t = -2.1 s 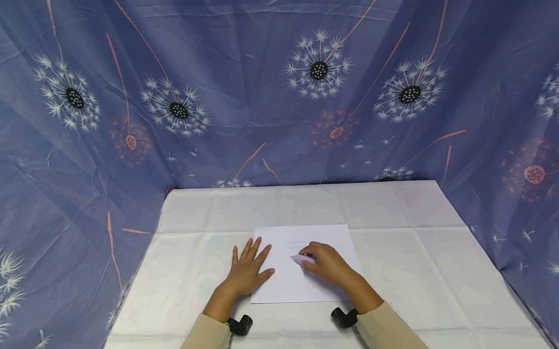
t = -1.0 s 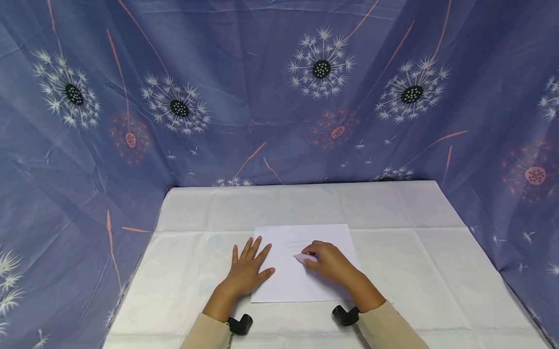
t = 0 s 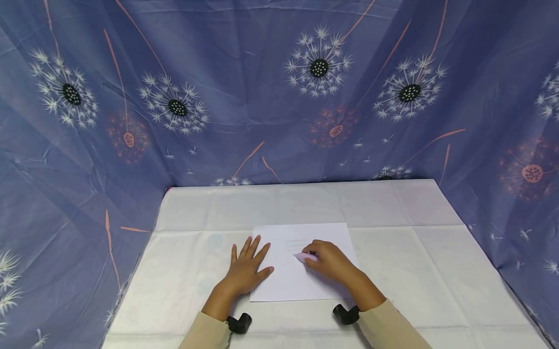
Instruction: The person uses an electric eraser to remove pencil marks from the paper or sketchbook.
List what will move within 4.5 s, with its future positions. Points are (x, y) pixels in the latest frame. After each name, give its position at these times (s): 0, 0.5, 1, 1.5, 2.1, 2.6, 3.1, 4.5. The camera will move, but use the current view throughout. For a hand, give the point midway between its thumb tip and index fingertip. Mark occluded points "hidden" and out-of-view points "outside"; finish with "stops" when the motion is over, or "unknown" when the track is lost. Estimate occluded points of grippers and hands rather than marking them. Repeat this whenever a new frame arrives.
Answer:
pale purple electric eraser: (305, 257) (305, 257) (307, 256) (305, 255) (318, 251) stops
right hand: (308, 260) (308, 259) (309, 259) (308, 257) (322, 251) stops

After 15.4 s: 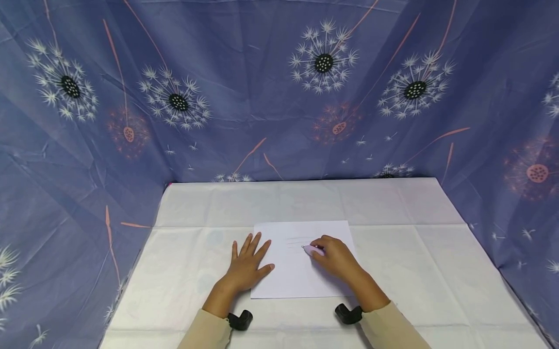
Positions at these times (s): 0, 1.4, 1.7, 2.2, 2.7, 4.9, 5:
pale purple electric eraser: (313, 250) (304, 251) (301, 252) (301, 252) (301, 252) stops
right hand: (316, 252) (307, 252) (304, 252) stops

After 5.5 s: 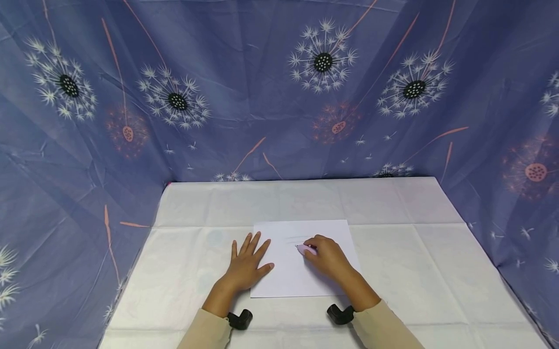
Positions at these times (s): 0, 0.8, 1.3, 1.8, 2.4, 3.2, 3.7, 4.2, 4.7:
pale purple electric eraser: (306, 250) (307, 250) (305, 251) (305, 254) (304, 255) (312, 250) (311, 250) (311, 249) (318, 246)
right hand: (309, 250) (310, 252) (309, 251) (308, 255) (308, 256) (314, 251) (313, 251) (314, 250) (321, 247)

